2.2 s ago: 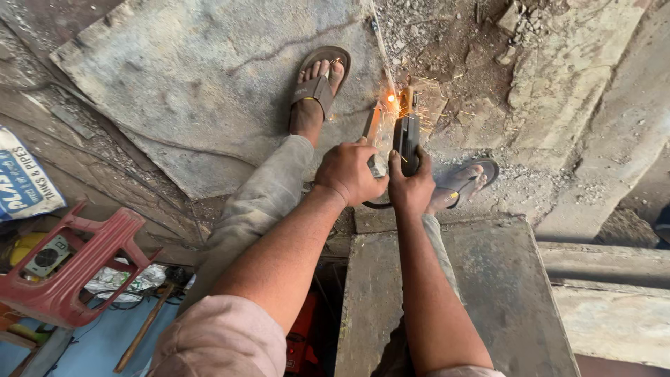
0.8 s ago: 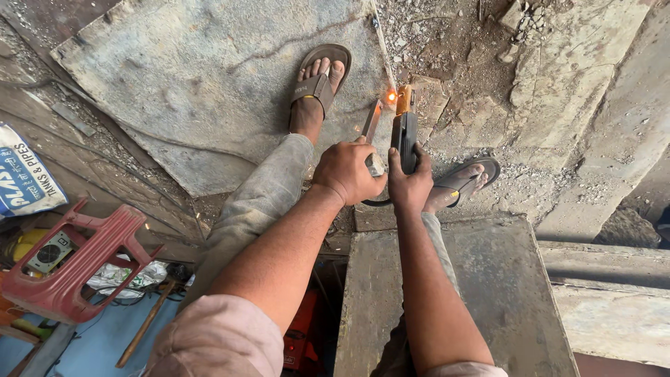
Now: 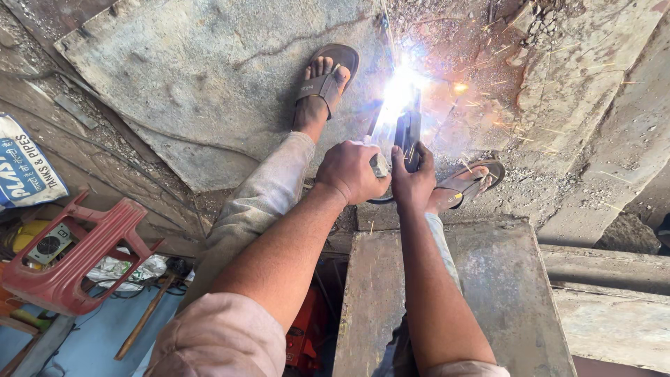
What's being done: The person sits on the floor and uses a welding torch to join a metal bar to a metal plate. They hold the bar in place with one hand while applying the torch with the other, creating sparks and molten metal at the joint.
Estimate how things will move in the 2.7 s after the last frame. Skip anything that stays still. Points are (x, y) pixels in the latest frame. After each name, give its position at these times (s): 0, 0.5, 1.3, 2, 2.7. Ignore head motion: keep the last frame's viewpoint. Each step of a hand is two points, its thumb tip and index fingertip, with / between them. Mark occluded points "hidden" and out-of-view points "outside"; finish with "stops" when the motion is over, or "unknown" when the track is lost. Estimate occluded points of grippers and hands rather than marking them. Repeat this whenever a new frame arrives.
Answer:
black and orange welding electrode holder: (408, 132) (404, 134) (506, 213) outside (382, 274)
short metal bar: (377, 132) (378, 134) (378, 136) (105, 65) outside
left hand: (388, 176)/(376, 159) (388, 177)/(377, 162) (399, 170)/(382, 153) (126, 96)/(122, 81) outside
right hand: (396, 149)/(420, 144) (388, 155)/(415, 146) (475, 231)/(484, 220) (631, 232)/(623, 245) (348, 271)/(376, 283)

